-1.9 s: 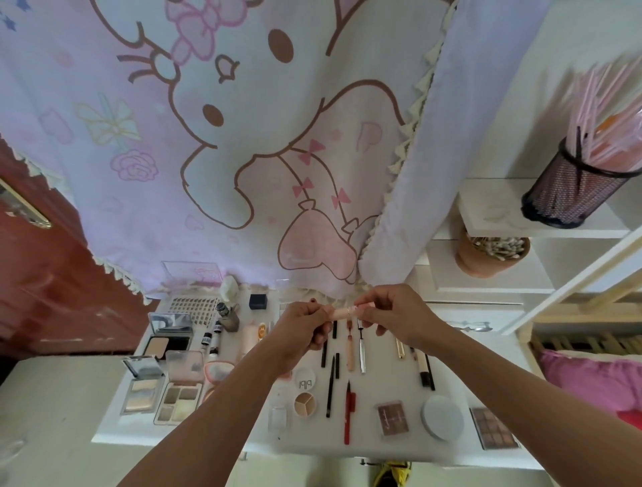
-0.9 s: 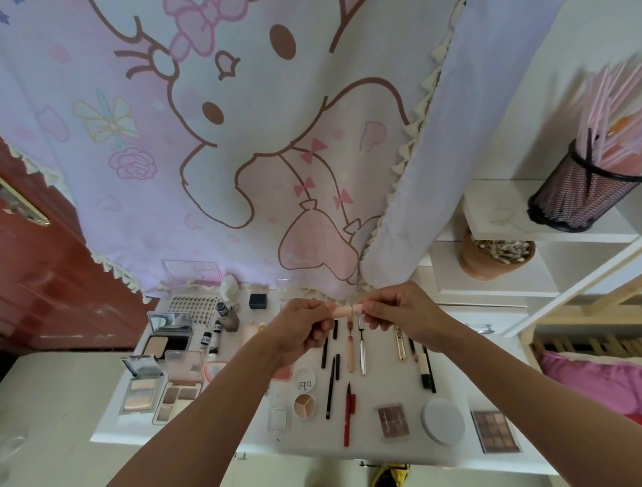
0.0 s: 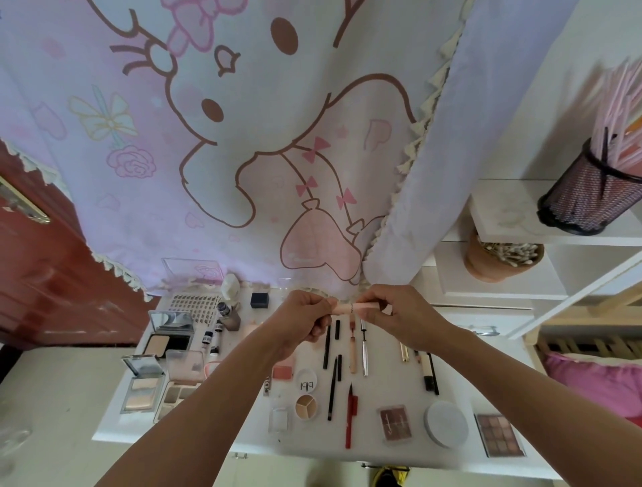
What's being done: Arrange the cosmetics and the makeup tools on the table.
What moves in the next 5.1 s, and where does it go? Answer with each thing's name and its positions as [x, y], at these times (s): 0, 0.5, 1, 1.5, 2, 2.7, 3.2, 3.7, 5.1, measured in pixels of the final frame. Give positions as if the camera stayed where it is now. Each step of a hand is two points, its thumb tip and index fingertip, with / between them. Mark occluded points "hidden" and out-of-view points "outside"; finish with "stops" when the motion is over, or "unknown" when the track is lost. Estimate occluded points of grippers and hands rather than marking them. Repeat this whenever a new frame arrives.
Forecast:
pink lip gloss with silver stem: [354, 306] [350, 302] [351, 298] [354, 298] [356, 299] [387, 291] [405, 336] [402, 362] [379, 387]
peach lip gloss cap: [340, 308] [338, 302] [338, 299] [340, 298] [343, 299] [323, 298] [338, 344] [354, 381] [369, 393]
left hand: [334, 301]/[337, 317] [331, 295]/[338, 309] [330, 292]/[337, 304] [331, 291]/[338, 303] [334, 292]/[341, 305] [316, 298]/[327, 302] [337, 347]/[346, 344] [358, 387]/[356, 369] [358, 390]/[359, 382]
right hand: [358, 310]/[353, 307] [356, 302]/[350, 304] [359, 298]/[355, 300] [360, 297]/[356, 295] [362, 297]/[360, 309] [394, 291]/[389, 290] [409, 342]/[407, 344] [403, 371]/[396, 362] [375, 393]/[382, 385]

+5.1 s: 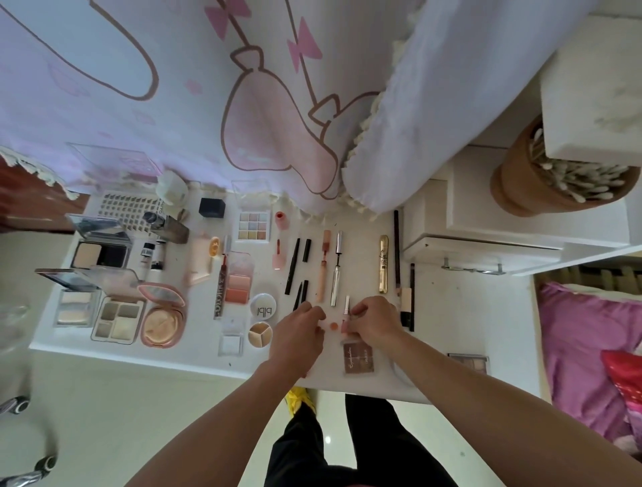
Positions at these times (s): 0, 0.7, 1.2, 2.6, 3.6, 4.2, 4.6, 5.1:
gold mascara: [383, 264] [385, 255] [379, 254] [469, 340] [439, 284] [440, 285] [433, 285] [412, 276]
left hand: [320, 323]/[324, 313] [318, 294]/[318, 283] [344, 239]/[340, 232] [378, 261]/[386, 270] [371, 246]/[379, 257] [375, 251]/[383, 262] [374, 256]/[381, 265] [357, 258]/[361, 266]
right hand: [341, 325]/[351, 316] [376, 275]/[389, 280] [377, 275]/[379, 277] [457, 257]/[438, 284] [428, 256]/[426, 250] [428, 245]/[423, 264] [430, 249]/[424, 266] [420, 247]/[419, 260]

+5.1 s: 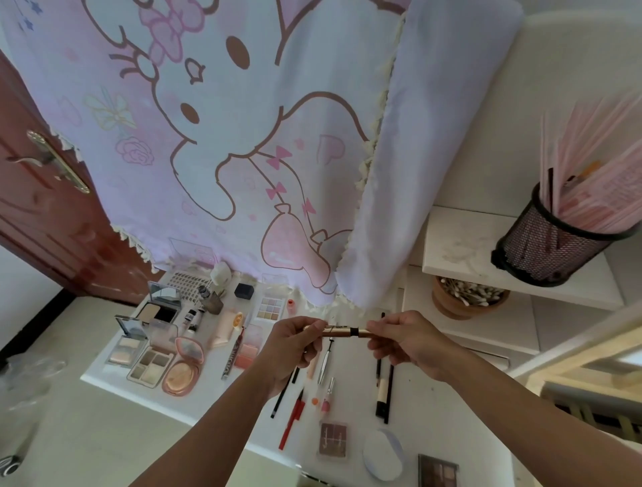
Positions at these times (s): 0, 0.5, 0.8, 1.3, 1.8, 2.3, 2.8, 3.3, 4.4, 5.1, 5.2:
gold mascara: [344, 331] [330, 336] [337, 361] [341, 356] [348, 362] [347, 365] [342, 374] stops
small four-color eyeshadow palette: [333, 440] [333, 440] [333, 440] [333, 440] [333, 440] [333, 440] [333, 440] [336, 436] [347, 372] [349, 350] [349, 349]
left hand: [323, 325]/[328, 334] [311, 334]/[319, 342] [328, 379]/[329, 374] [340, 375]/[334, 370] [347, 368]/[339, 370] [345, 371]/[337, 373] [328, 363]/[325, 358] [300, 397]/[298, 397] [326, 372]/[326, 367] [335, 366]/[336, 335] [336, 366]/[336, 332]
right hand: [365, 323]/[366, 334] [367, 318]/[366, 324] [359, 320]/[357, 328] [349, 317]/[354, 319] [355, 328]/[354, 333] [348, 333]/[355, 332] [353, 339]/[355, 335] [339, 450]/[345, 413] [338, 402]/[356, 362] [365, 354]/[368, 341] [364, 353]/[368, 339]

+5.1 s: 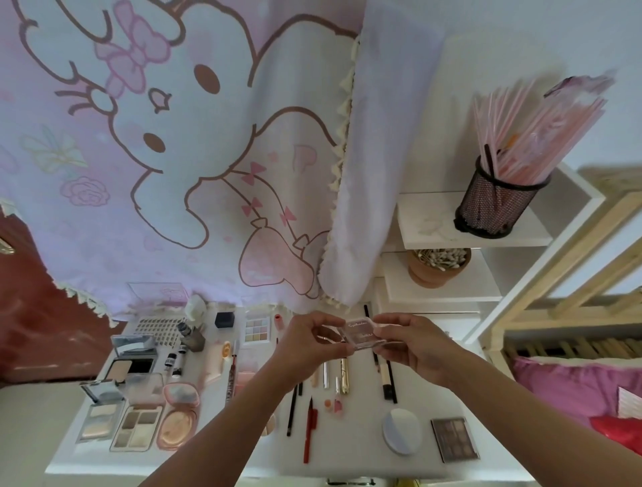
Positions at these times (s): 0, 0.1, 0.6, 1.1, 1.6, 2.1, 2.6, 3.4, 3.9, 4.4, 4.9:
small four-color eyeshadow palette: [360, 334] [360, 333] [351, 333] [345, 333] [339, 341] [338, 339] [335, 338] [346, 352] [351, 422] [355, 434] [356, 434]
left hand: [353, 351]/[345, 324] [354, 350]/[344, 322] [338, 347]/[337, 324] [331, 347]/[333, 322] [329, 340]/[330, 330] [332, 339]/[327, 327] [327, 339]/[324, 322] [331, 364]/[332, 336] [332, 440]/[333, 428] [348, 449]/[347, 448] [343, 447]/[342, 445]
right hand: [374, 334]/[372, 323] [374, 334]/[372, 321] [366, 343]/[360, 321] [361, 347]/[354, 326] [346, 342]/[342, 342] [343, 338]/[357, 346] [343, 337]/[350, 339] [372, 318]/[363, 325] [368, 380]/[363, 389] [363, 394]/[361, 404] [367, 389]/[368, 396]

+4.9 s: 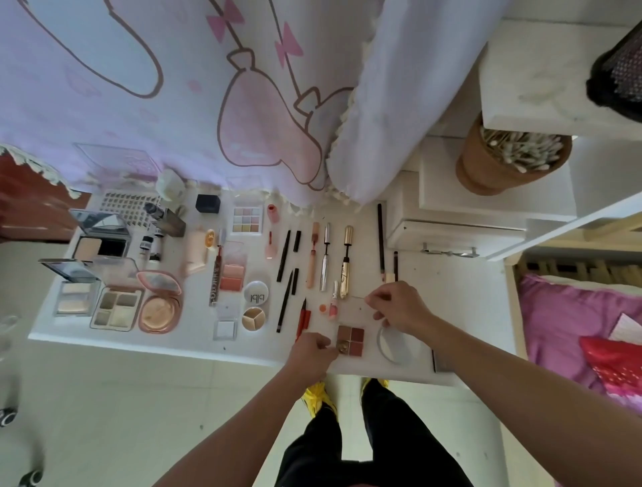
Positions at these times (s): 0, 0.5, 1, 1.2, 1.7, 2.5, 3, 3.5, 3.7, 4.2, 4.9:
long black makeup pencil: [381, 239] [381, 239] [377, 238] [376, 238] [368, 257] [358, 258] [332, 241] [350, 271] [364, 260] [367, 250] [368, 256]
left hand: [335, 351]/[334, 350] [325, 344]/[323, 337] [313, 334]/[314, 324] [305, 298]/[309, 288] [340, 254]/[342, 225] [337, 258]/[331, 263] [320, 250]/[332, 256] [355, 269]/[348, 275] [366, 262]/[358, 265] [356, 258]/[362, 259] [337, 258]/[335, 254]
right hand: [368, 299]/[368, 305] [383, 264]/[388, 276] [380, 266]/[387, 281] [387, 266]/[391, 277] [402, 268]/[405, 281] [397, 257]/[393, 257] [435, 258]/[425, 262] [439, 302]/[428, 305] [437, 308]/[429, 309] [429, 298]/[428, 292] [380, 269]/[381, 268]

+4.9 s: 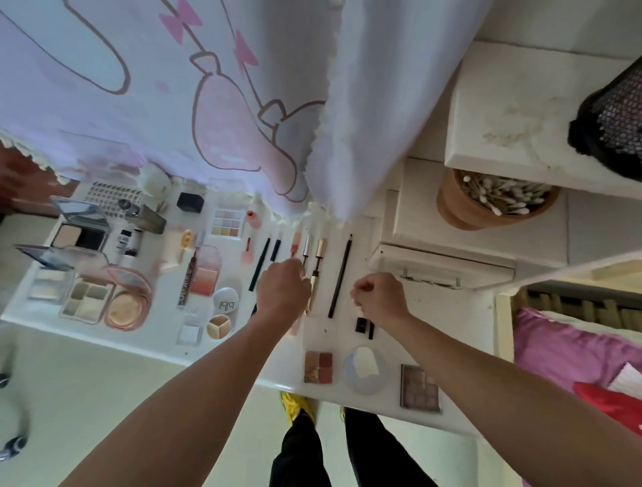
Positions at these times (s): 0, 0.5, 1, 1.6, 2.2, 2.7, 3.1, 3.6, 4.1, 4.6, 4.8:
beige concealer tube with black cap: [361, 320] [361, 320] [361, 320] [362, 316] [354, 319] [354, 328] [388, 315] [389, 338] [387, 340] [394, 339] [389, 336]
left hand: [304, 277]/[304, 273] [274, 293]/[272, 284] [278, 297]/[277, 287] [286, 321]/[285, 311] [330, 320]/[333, 312] [328, 315]/[339, 317] [358, 296]/[370, 303] [363, 325]/[372, 327] [360, 324]/[370, 328] [368, 320]/[377, 322] [362, 319]/[372, 323]
right hand: [350, 292]/[351, 292] [328, 267]/[333, 272] [360, 294]/[362, 302] [358, 305]/[371, 318] [365, 316]/[357, 319] [371, 318]/[362, 334] [402, 306]/[392, 314] [392, 337]/[384, 334] [389, 340]/[381, 333] [402, 321]/[391, 336] [393, 341]/[389, 329]

